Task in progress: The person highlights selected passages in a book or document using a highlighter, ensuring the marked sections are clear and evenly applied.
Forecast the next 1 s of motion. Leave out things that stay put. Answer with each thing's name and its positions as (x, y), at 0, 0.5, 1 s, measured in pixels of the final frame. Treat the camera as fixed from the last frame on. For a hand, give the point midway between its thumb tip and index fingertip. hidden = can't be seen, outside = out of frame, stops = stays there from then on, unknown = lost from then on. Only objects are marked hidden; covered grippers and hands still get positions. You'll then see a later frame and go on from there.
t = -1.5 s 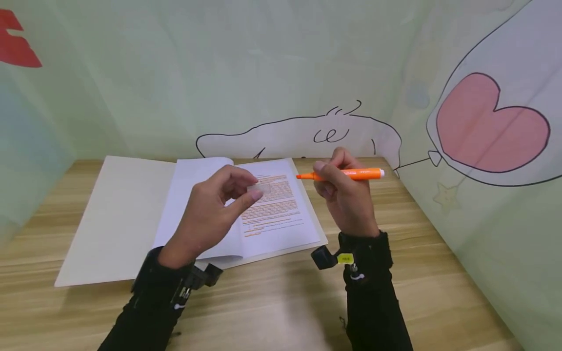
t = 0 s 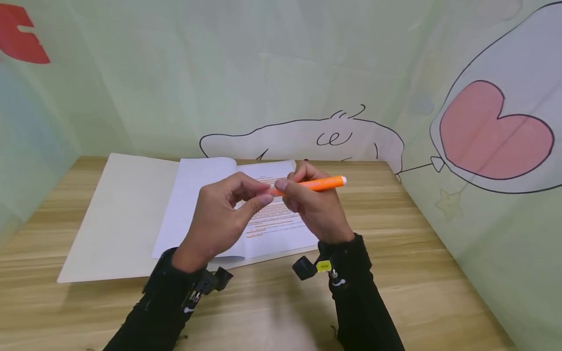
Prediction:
orange highlighter: (307, 186) (285, 194) (323, 189)
clear highlighter cap: (270, 192) (254, 188) (305, 175)
left hand: (260, 196) (245, 187) (239, 181)
right hand: (276, 187) (274, 196) (309, 190)

